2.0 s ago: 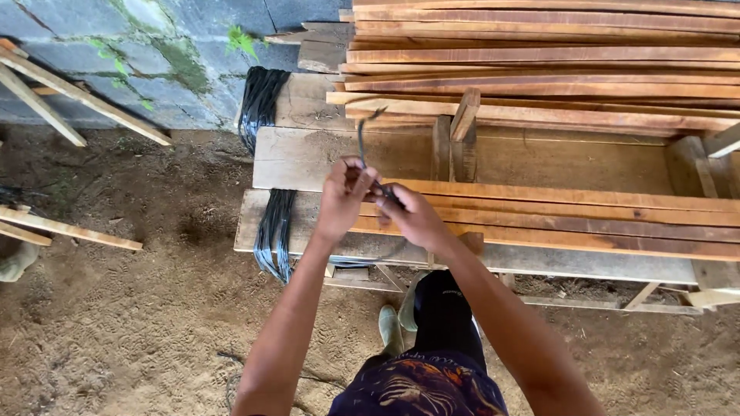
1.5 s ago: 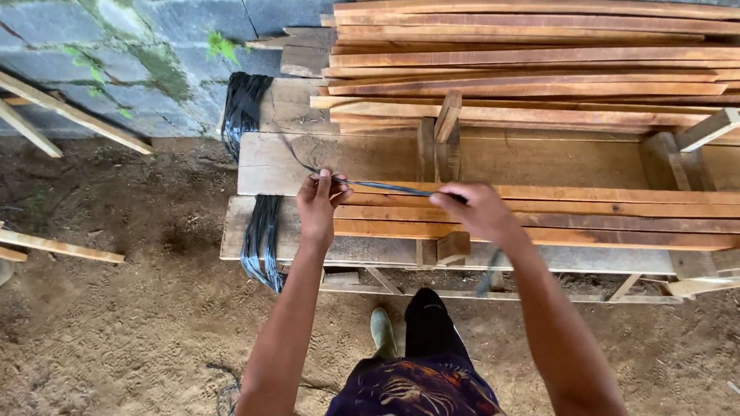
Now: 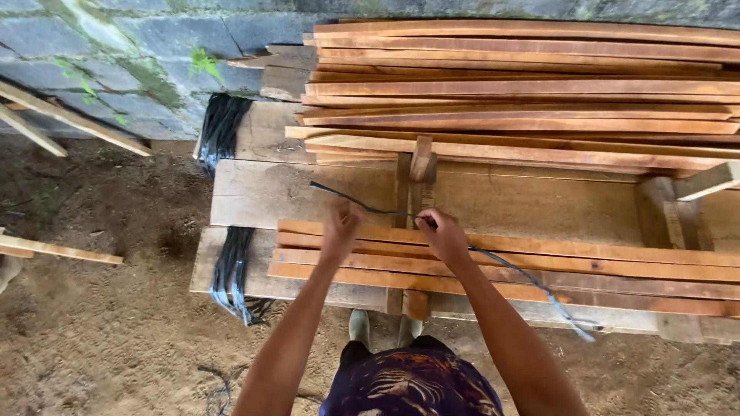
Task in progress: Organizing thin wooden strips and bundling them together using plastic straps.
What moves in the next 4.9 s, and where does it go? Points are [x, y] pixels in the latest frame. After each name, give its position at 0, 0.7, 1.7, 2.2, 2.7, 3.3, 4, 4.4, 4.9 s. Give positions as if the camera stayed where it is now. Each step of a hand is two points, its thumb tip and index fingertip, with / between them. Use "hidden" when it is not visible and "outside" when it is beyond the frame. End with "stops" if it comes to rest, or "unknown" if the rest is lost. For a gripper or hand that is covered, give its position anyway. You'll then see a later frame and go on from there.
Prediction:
black plastic strap: [445, 229] [462, 241] [478, 222] [471, 226] [463, 219] [472, 240] [475, 273] [468, 265] [456, 235]
bundle of thin wooden strips: [532, 269] [522, 268] [555, 267] stops
left hand: [360, 216]/[354, 205] [380, 238]/[375, 227] [486, 263]/[484, 267] [465, 299]/[459, 292] [453, 295]/[443, 288] [449, 307]/[462, 295] [444, 297]/[449, 289] [477, 299]/[481, 292] [466, 206]/[465, 218]
right hand: [417, 222]/[418, 216] [416, 221]/[419, 219] [480, 222]/[487, 228] [479, 226]/[479, 219] [468, 222]/[466, 218] [465, 243]/[462, 238] [490, 269]/[475, 270] [479, 247]/[470, 244] [461, 223]/[457, 217]

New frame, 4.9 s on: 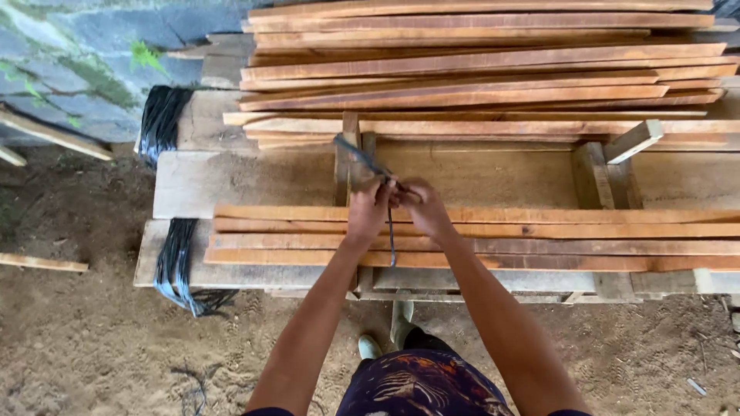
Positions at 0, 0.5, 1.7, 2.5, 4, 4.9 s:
black plastic strap: [390, 208] [389, 210] [409, 201] [399, 194] [386, 224] [387, 205]
left hand: [394, 177]/[396, 190] [396, 184]/[398, 184] [411, 210]/[397, 217] [398, 195]/[395, 206] [385, 206]/[387, 229] [388, 193]/[384, 207]
right hand: [396, 196]/[393, 191] [403, 192]/[390, 207] [415, 173]/[419, 180] [409, 185]/[405, 188] [396, 214]/[392, 210] [393, 195]/[392, 202]

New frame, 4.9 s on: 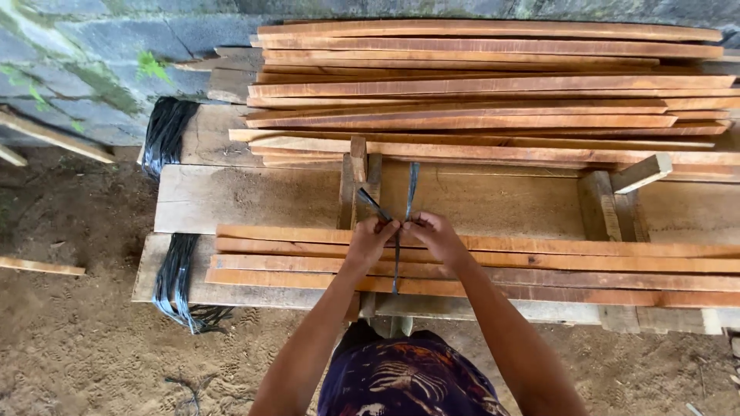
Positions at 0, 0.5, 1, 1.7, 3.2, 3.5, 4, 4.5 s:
left hand: [398, 219]/[393, 231] [393, 223]/[396, 229] [398, 220]/[396, 228] [394, 219]/[393, 224] [377, 224]/[379, 227] [396, 232]/[394, 222] [376, 208]/[387, 216] [382, 228]/[383, 244]
right hand: [405, 224]/[403, 230] [406, 235]/[402, 221] [412, 229]/[405, 219] [412, 227]/[414, 217] [413, 200]/[415, 201] [409, 218]/[403, 209] [405, 198]/[401, 206] [405, 189]/[410, 196]

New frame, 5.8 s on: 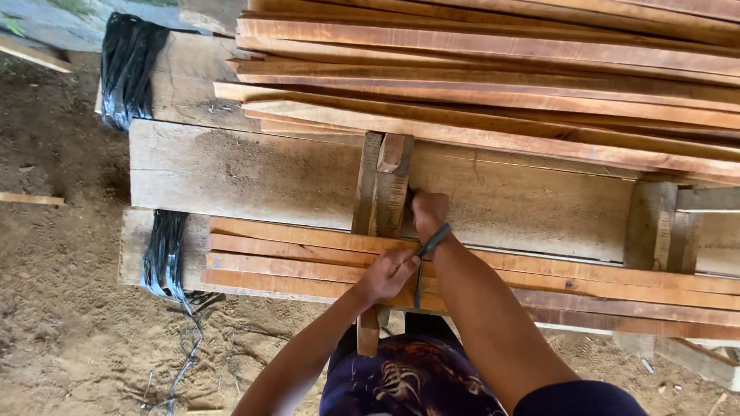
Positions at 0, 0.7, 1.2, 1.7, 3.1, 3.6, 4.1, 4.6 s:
black plastic strap: [420, 252] [412, 245] [413, 258] [413, 263] [417, 249] [422, 257] [422, 253] [420, 269]
left hand: [415, 257]/[401, 277] [405, 229]/[404, 251] [409, 272]/[395, 289] [391, 247]/[405, 249] [417, 258]/[406, 273] [421, 264]/[406, 279] [419, 253]/[406, 277] [421, 276]/[406, 289]
right hand: [420, 191]/[417, 205] [432, 190]/[431, 200] [407, 201]/[412, 214] [411, 203]/[416, 213] [417, 187]/[418, 201] [412, 188]/[415, 202] [421, 184]/[421, 200] [413, 204]/[415, 214]

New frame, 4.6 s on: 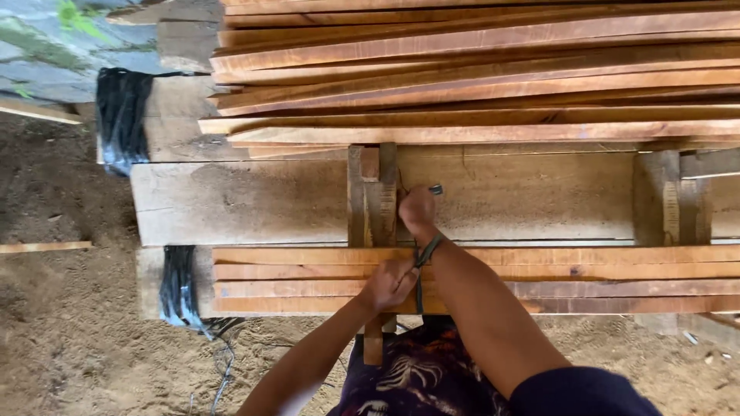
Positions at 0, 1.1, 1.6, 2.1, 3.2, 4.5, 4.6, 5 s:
black plastic strap: [419, 261] [403, 263] [395, 271] [408, 261] [416, 261] stops
left hand: [416, 269]/[402, 283] [395, 219]/[399, 236] [415, 250]/[402, 253] [413, 247]/[417, 245] [419, 253]/[415, 248] [413, 266]/[422, 255] stops
right hand: [407, 197]/[410, 206] [422, 284]/[413, 260] [416, 285]/[411, 256] [415, 284]/[413, 269] [421, 264]/[429, 229] [422, 267]/[416, 252] stops

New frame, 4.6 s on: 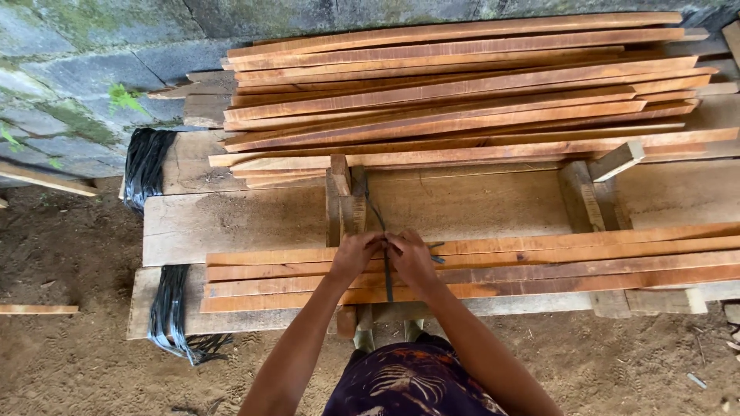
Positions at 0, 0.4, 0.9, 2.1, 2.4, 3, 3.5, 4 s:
left hand: [382, 245]/[388, 234] [383, 246]/[385, 237] [379, 245]/[373, 229] [383, 246]/[377, 236] [389, 249]/[380, 240] [377, 241]/[371, 248] [380, 253]/[378, 249] [374, 243]/[372, 252]
right hand: [388, 246]/[383, 232] [386, 244]/[382, 232] [381, 238]/[396, 250] [386, 237]/[392, 236] [383, 238]/[389, 235] [388, 236]/[393, 237] [396, 231]/[396, 233] [389, 219]/[394, 222]

